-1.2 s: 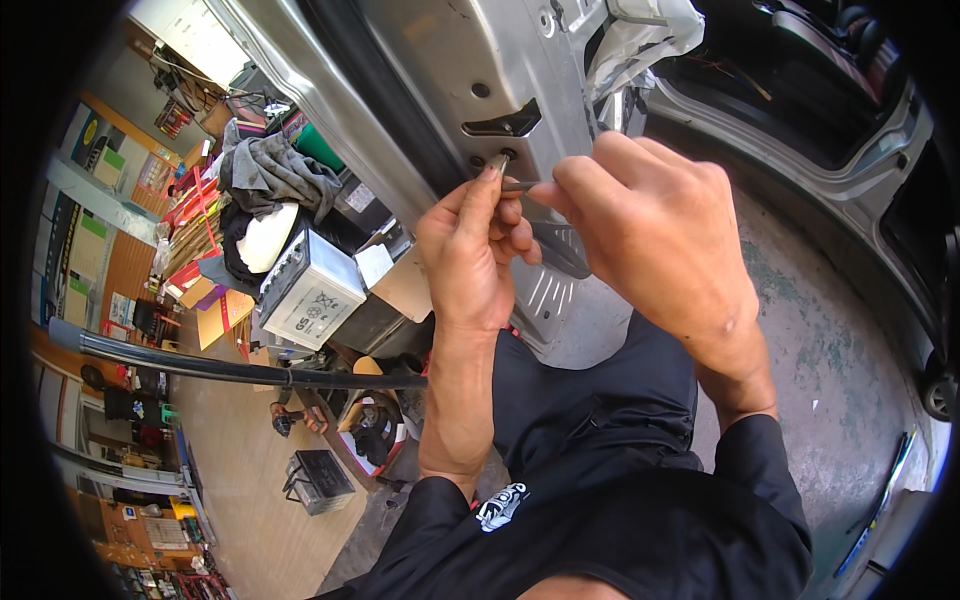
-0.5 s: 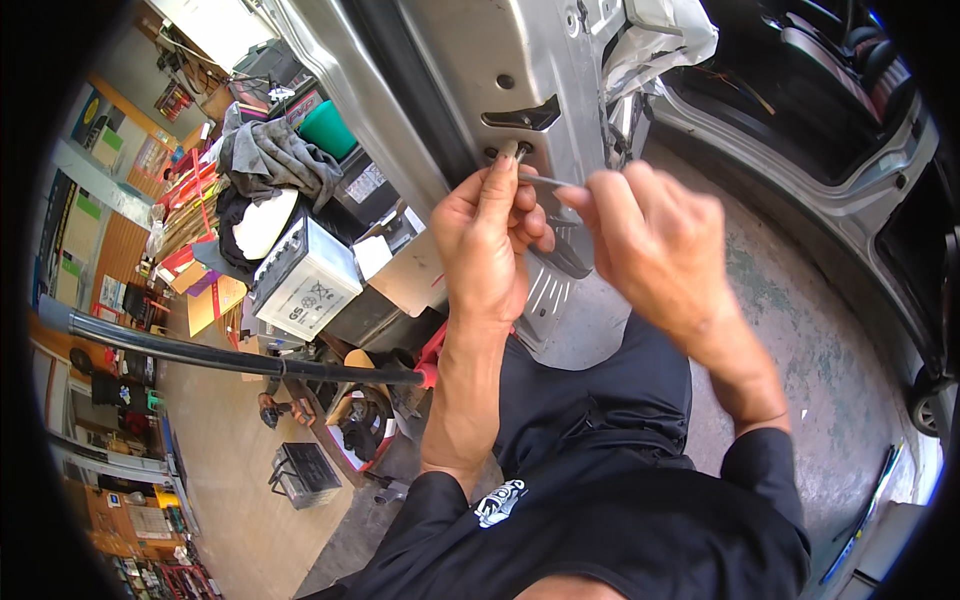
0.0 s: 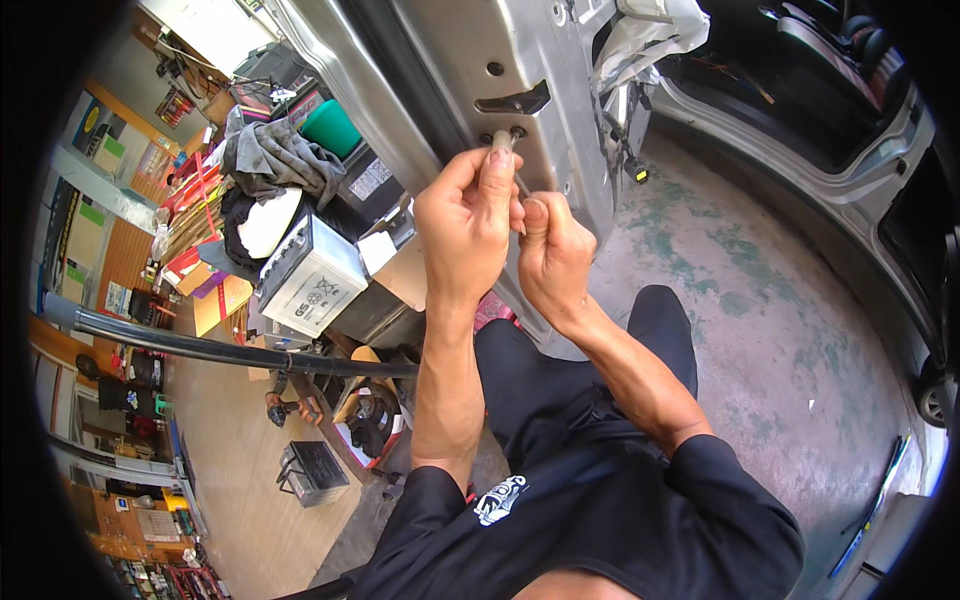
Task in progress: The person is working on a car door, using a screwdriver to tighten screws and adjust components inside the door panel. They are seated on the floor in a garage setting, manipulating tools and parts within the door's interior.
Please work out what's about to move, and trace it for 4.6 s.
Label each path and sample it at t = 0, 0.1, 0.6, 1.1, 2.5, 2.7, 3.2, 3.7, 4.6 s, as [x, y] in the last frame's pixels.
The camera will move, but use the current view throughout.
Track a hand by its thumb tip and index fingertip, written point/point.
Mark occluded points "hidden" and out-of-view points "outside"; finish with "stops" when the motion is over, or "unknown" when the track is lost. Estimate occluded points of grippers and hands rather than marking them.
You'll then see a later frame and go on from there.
L-shaped metal hex key: [522, 186] [530, 187] [545, 167] [519, 181] [536, 159] [525, 138] [534, 182] [508, 195] [542, 177]
left hand: [508, 153]/[520, 165] [508, 154]/[523, 165] [503, 141]/[534, 156] [510, 154]/[511, 158] [494, 144]/[524, 158] [493, 145]/[525, 155] [508, 144]/[526, 159] [487, 163]/[496, 169] [497, 153]/[529, 168]
right hand: [526, 200]/[527, 211] [536, 203]/[541, 213] [575, 190]/[611, 209] [517, 197]/[518, 205] [575, 163]/[614, 180] [580, 136]/[579, 133] [548, 190]/[547, 207] [515, 204]/[518, 218] [570, 185]/[609, 214]

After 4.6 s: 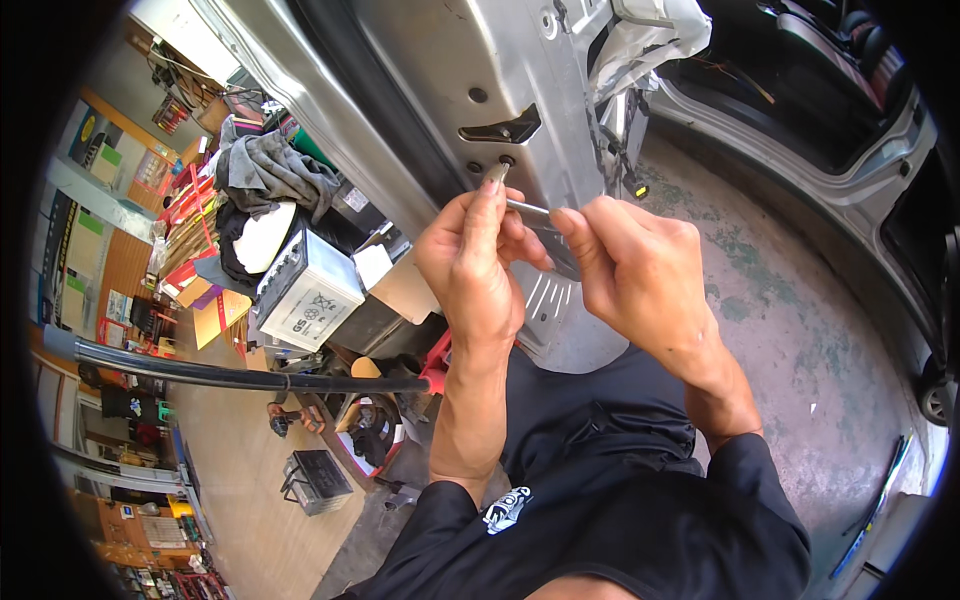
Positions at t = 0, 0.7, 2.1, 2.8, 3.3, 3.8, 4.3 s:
L-shaped metal hex key: [531, 208] [514, 176] [518, 210] [522, 205] [516, 210] [518, 195] [521, 195]
right hand: [561, 218]/[602, 246] [563, 161]/[599, 161] [518, 222]/[530, 232] [542, 224]/[572, 242] [549, 231]/[581, 243] [566, 225]/[586, 224] [556, 229]/[577, 235]

